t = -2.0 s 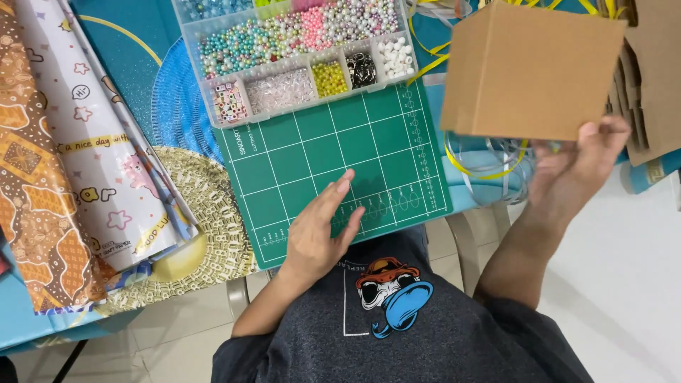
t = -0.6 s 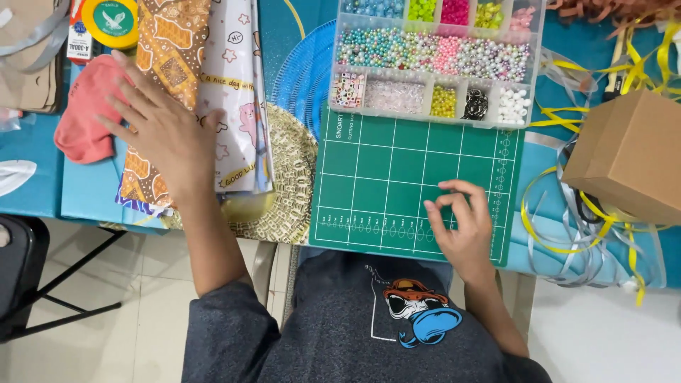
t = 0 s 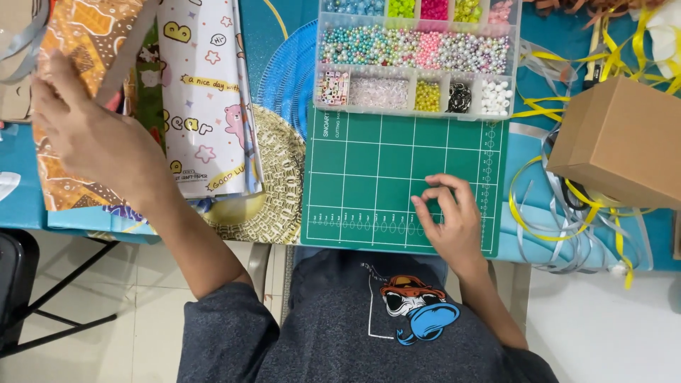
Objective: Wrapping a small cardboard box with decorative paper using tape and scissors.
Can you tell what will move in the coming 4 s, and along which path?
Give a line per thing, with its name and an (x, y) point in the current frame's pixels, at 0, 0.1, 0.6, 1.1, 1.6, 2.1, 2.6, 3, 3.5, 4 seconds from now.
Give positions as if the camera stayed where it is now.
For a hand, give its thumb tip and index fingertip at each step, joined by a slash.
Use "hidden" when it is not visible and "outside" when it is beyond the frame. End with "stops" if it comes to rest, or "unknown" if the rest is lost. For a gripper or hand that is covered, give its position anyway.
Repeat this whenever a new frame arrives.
orange batik wrapping paper: (90, 64) (63, 65) (187, 100) (397, 125) (427, 138) (432, 139) (421, 154) (414, 144) (412, 169) (419, 168)
left hand: (78, 120)/(56, 57) (60, 111)/(37, 61) (88, 62)/(85, 35) (356, 166)/(356, 183) (377, 186)/(363, 152) (393, 183)/(445, 187) (323, 164)/(337, 160) (298, 154)/(342, 155) (307, 200)/(314, 184) (323, 219)/(326, 197)
right hand: (416, 197)/(424, 197) (415, 197)/(424, 197) (400, 199)/(399, 186) (456, 181)/(499, 117) (479, 175)/(509, 138) (476, 167)/(456, 158) (521, 188)/(498, 155) (503, 169)/(492, 168) (548, 232)/(506, 204) (490, 194)/(490, 183)

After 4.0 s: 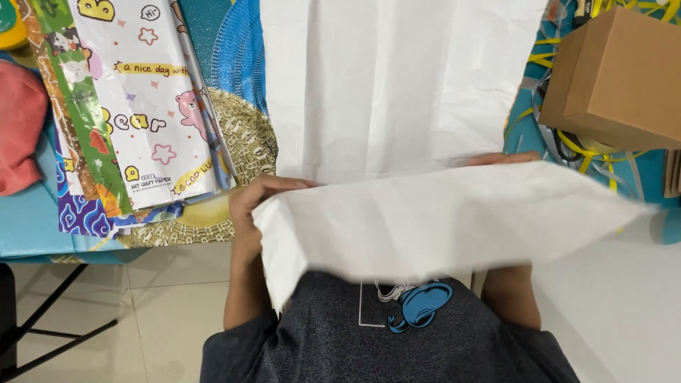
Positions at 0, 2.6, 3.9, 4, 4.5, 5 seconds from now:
small brown cardboard box: (617, 80) hidden (405, 145) stops
orange batik wrapping paper: (399, 144) (384, 190) (395, 130) (398, 125) (402, 127) (390, 124)
left hand: (302, 212)/(302, 187) (312, 254)/(314, 245) (304, 188)/(294, 178) (303, 188)/(294, 180) (297, 189)/(292, 186) (280, 184)/(281, 196)

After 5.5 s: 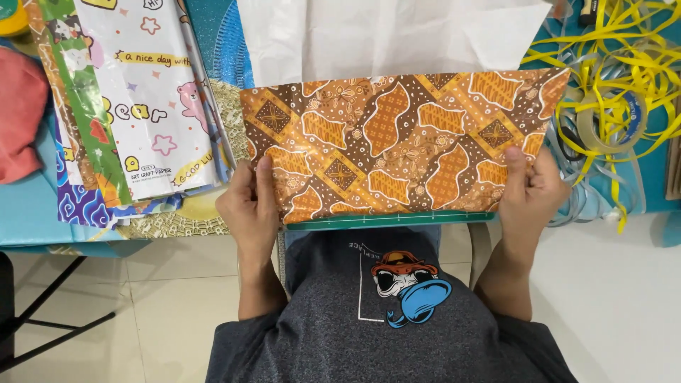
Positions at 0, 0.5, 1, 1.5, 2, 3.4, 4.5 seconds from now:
left hand: (264, 162)/(258, 197) (264, 172)/(247, 169) (407, 217)/(434, 167) (396, 197)/(441, 169) (405, 215)/(441, 167) (439, 234)/(415, 120) (318, 165)/(336, 103)
right hand: (513, 146)/(519, 182) (516, 136)/(524, 160) (527, 124)/(544, 124) (529, 27)/(553, 29) (381, 109)/(387, 82) (400, 106)/(418, 102) (411, 227)/(387, 128)

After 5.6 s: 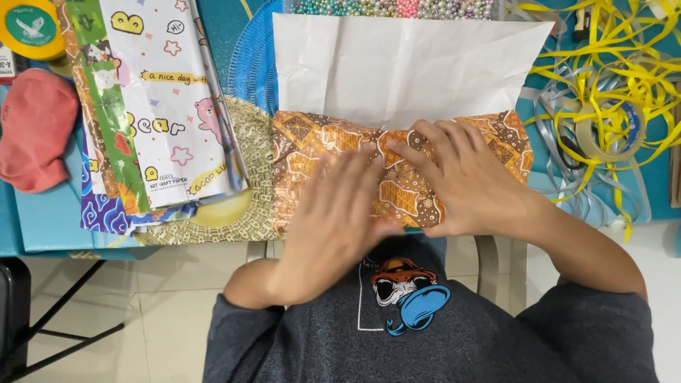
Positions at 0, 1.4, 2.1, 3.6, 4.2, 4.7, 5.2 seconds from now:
orange batik wrapping paper: (400, 126) (406, 131) (399, 181) (403, 164) stops
roll of clear tape: (610, 130) (610, 130) (610, 130) (610, 130) (611, 135) (669, 138) outside
left hand: (381, 232)/(364, 153) (447, 236)/(410, 126) (440, 239)/(403, 152) (416, 213)/(407, 166) (440, 224)/(416, 175) (433, 198)/(416, 177) (426, 185)/(414, 167)
right hand: (423, 236)/(395, 144) (407, 46)/outside (420, 139)/(411, 135) (400, 211)/(418, 170) (580, 143)/(597, 143) outside outside

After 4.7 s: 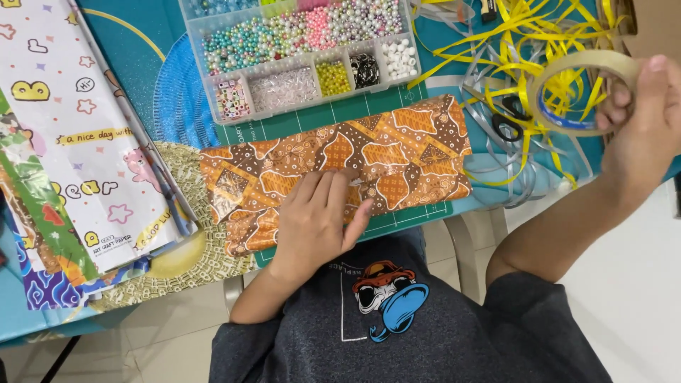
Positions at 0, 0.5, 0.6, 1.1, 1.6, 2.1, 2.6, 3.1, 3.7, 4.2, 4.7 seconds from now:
orange batik wrapping paper: (338, 170) (337, 171) (339, 172) (336, 174) (336, 172) (338, 173) (336, 175) (337, 177) (333, 141) stops
roll of clear tape: (583, 93) (641, 39) (651, 30) (404, 137) (352, 193) (351, 199) (353, 213) (328, 207) (329, 245) (339, 239) (347, 229)
left hand: (372, 198)/(353, 180) (362, 187)/(349, 170) (362, 185)/(349, 170) (400, 236)/(334, 150) (398, 252)/(351, 145) (397, 237)/(352, 147) (402, 233)/(358, 166) (385, 217)/(377, 169) (362, 254)/(363, 172) (355, 257)/(368, 173) (364, 254)/(367, 166)
right hand: (654, 60)/(624, 81) (667, 77)/(639, 66) (668, 75)/(644, 63) (436, 176)/(436, 152) (380, 233)/(372, 225) (377, 179)/(365, 164) (370, 180)/(370, 175) (389, 210)/(391, 204) (351, 167)/(361, 157) (510, 76)/(500, 66) (508, 131)/(520, 99)

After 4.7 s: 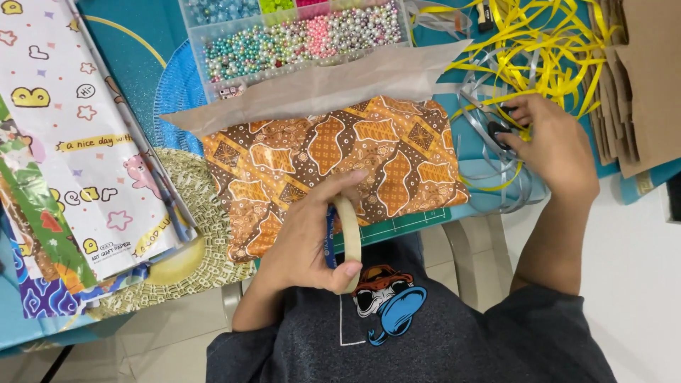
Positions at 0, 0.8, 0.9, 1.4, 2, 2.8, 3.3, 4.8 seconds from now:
roll of clear tape: (343, 243) (344, 241) (344, 241) (348, 242) (355, 240) (355, 240) (352, 243) (528, 97)
black-handled scissors: (496, 123) (490, 127) (497, 126) (513, 143) (436, 209) (432, 209) (505, 94) (486, 117)
left hand: (359, 265)/(362, 178) (359, 262)/(361, 174) (358, 263)/(361, 174) (364, 263)/(366, 179) (368, 267)/(373, 182) (368, 267)/(373, 182) (368, 269)/(345, 165) (340, 265)/(283, 157)
right hand: (500, 141)/(511, 110) (497, 147)/(507, 116) (505, 147)/(508, 113) (514, 170)/(515, 116) (460, 215)/(426, 198) (455, 213)/(420, 202) (508, 117)/(526, 87) (366, 243)/(326, 144)

